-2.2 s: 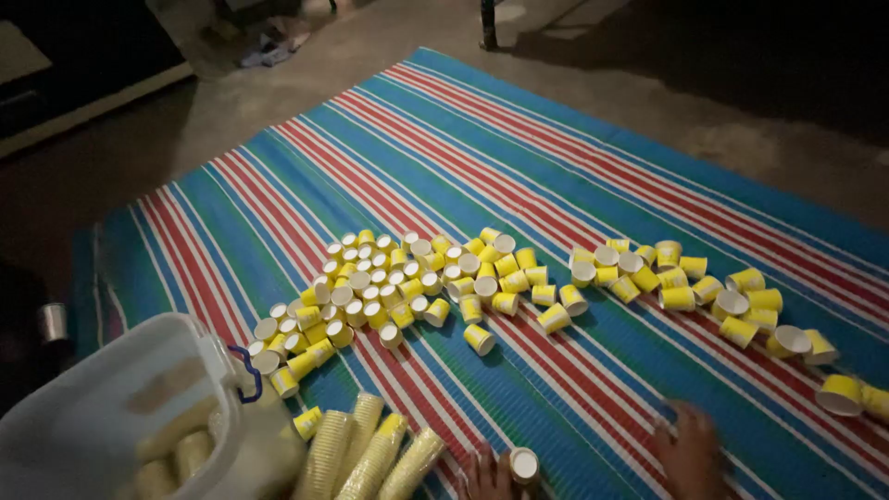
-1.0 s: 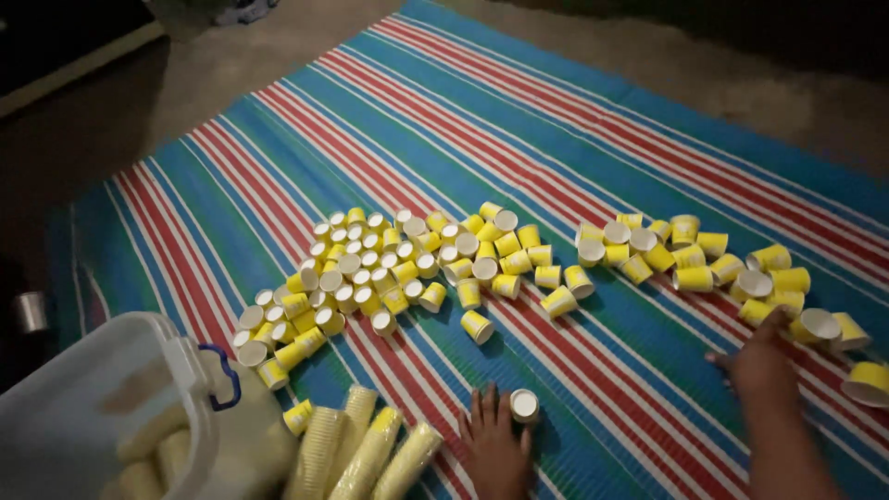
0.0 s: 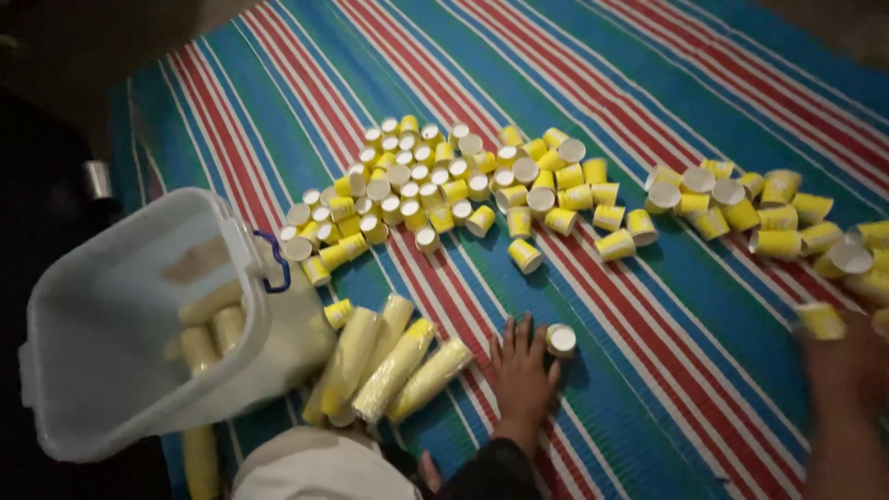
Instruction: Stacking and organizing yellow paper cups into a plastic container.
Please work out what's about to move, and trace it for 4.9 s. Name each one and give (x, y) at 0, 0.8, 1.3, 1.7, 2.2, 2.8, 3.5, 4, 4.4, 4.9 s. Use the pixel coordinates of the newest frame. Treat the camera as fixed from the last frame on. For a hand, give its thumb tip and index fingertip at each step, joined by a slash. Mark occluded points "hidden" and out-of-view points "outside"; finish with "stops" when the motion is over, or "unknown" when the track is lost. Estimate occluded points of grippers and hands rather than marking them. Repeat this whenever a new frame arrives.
yellow paper cup: (821, 321) (593, 360) (580, 365) (572, 367) stops
yellow paper cup: outside outside outside outside outside outside outside (649, 439) (602, 437) (600, 486)
left hand: (561, 361)/(544, 325) (564, 388)/(560, 349) (563, 388)/(561, 347) (564, 386)/(561, 347) (565, 387)/(561, 347) (564, 387)/(561, 346) (563, 394)/(563, 351) (547, 401)/(544, 345) (554, 413)/(544, 395) (593, 478)/(591, 440)
right hand: (818, 341)/(858, 325) (585, 376)/(602, 339) (573, 380)/(591, 348) (571, 387)/(586, 353) (587, 388)/(584, 347) outside outside (646, 462)/(656, 411) (592, 465)/(602, 406) (600, 485)/(611, 438)

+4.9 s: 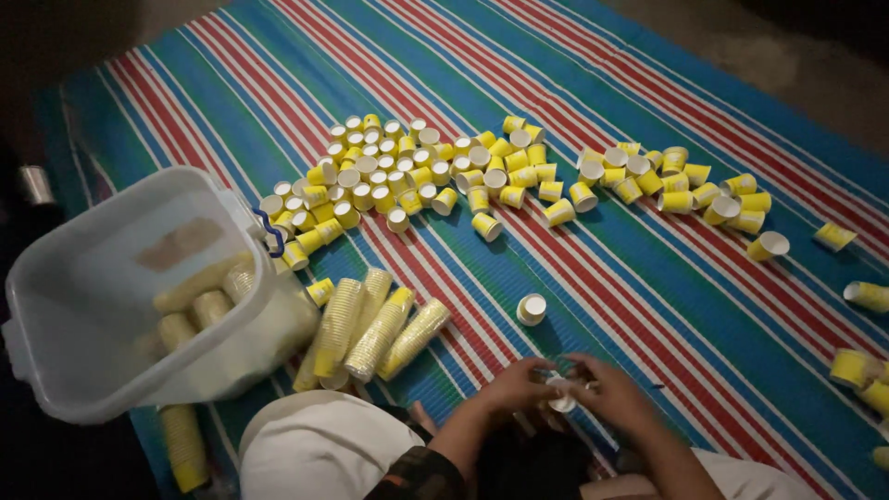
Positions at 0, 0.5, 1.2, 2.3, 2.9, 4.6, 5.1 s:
yellow paper cup: (561, 397) (608, 385) (614, 382) (609, 380) (562, 307) (534, 323) (534, 323)
yellow paper cup: (550, 378) (508, 368) (496, 312) (531, 310) (532, 314) hidden hidden
yellow paper cup: hidden hidden hidden hidden hidden (879, 366) (860, 378)
left hand: (555, 390)/(550, 367) (513, 340)/(519, 348) (508, 313)/(492, 287) (545, 320)/(533, 297) (530, 332)/(528, 300) (537, 330)/(532, 300) (539, 337)/(533, 304)
right hand: (562, 390)/(565, 356) (588, 398)/(594, 357) (599, 397)/(608, 359) (594, 395)/(604, 358) (548, 322)/(564, 302) unknown

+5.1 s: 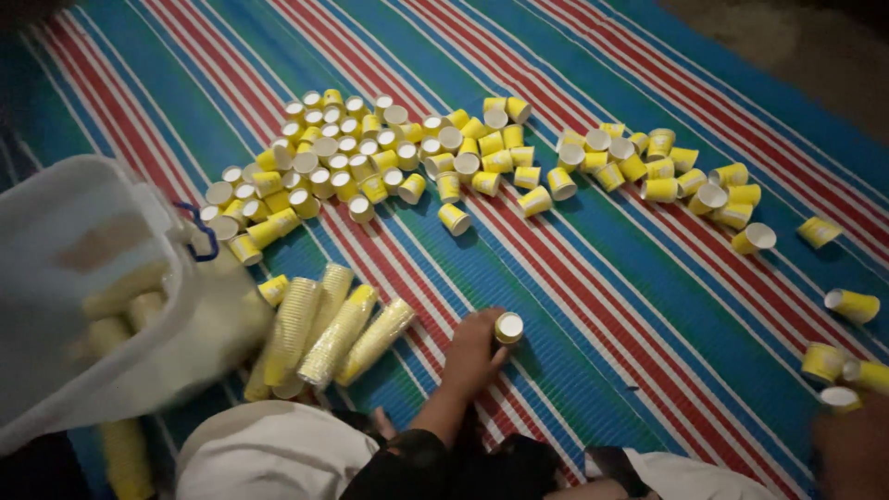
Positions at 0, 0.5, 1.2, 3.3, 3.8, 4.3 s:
yellow paper cup: (839, 400) (553, 340) (502, 330) (511, 333) stops
yellow paper cup: hidden hidden hidden hidden (786, 399) (610, 322)
right hand: (827, 418)/(839, 418) (557, 353)/(574, 319) (497, 346)/(517, 313) unknown

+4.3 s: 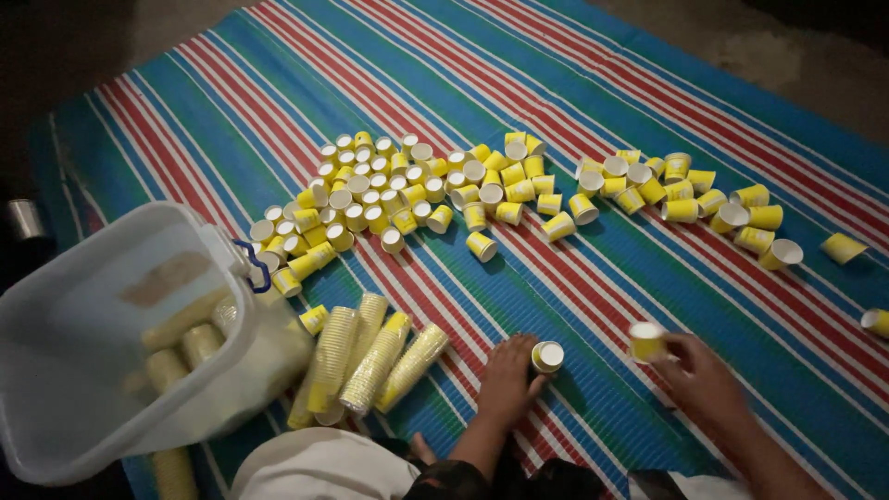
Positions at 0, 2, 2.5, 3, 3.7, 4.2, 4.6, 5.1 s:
yellow paper cup: (646, 342) (548, 354) (548, 354) (548, 354) (548, 354) (548, 354) (548, 354) hidden
yellow paper cup: hidden hidden (709, 374) (555, 346) (566, 347) (565, 344) (567, 353) (565, 352)

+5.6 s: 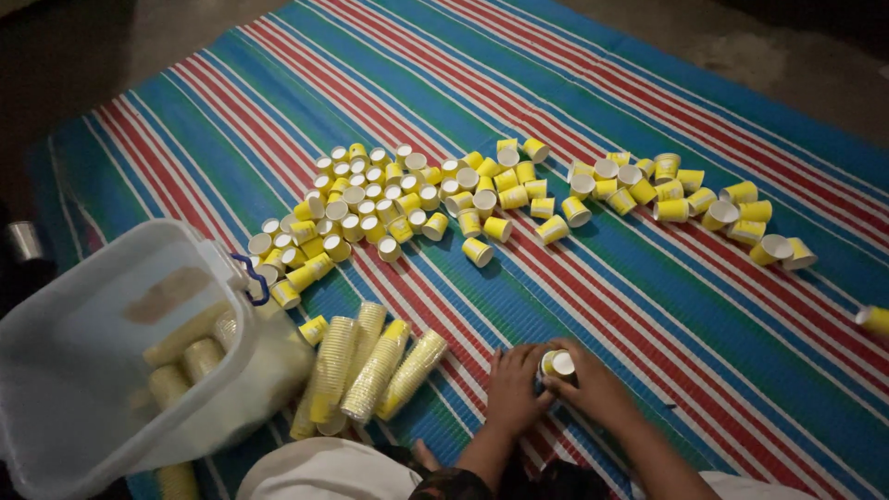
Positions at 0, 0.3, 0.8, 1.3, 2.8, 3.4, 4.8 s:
yellow paper cup: hidden hidden hidden hidden (573, 356) (559, 353) (555, 361)
right hand: (544, 380)/(555, 341) (568, 379)/(596, 323) (842, 446)/(864, 440) (851, 462)/(859, 458) (565, 354)/(585, 330) (556, 363)/(573, 344) (823, 434)/(836, 425)

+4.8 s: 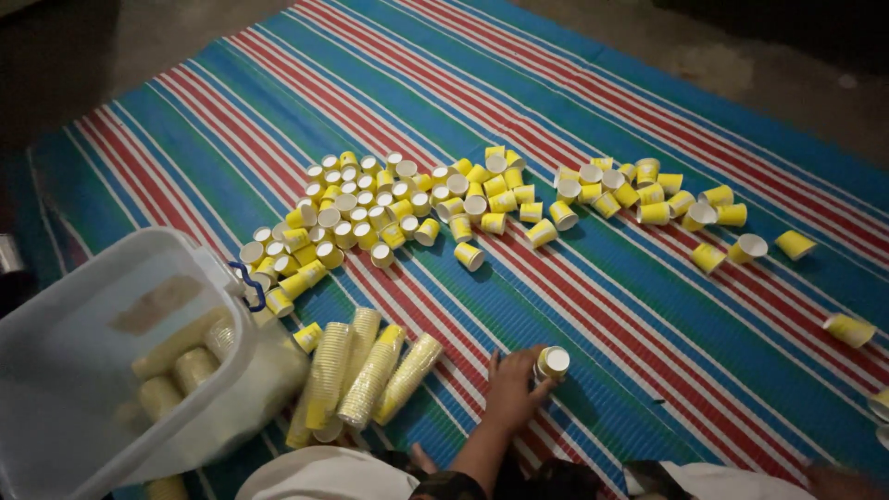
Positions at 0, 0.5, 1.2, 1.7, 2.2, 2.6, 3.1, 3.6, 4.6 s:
yellow paper cup: hidden hidden (777, 445) (660, 423) (582, 360) (571, 368) (574, 365) (564, 362) (560, 360)

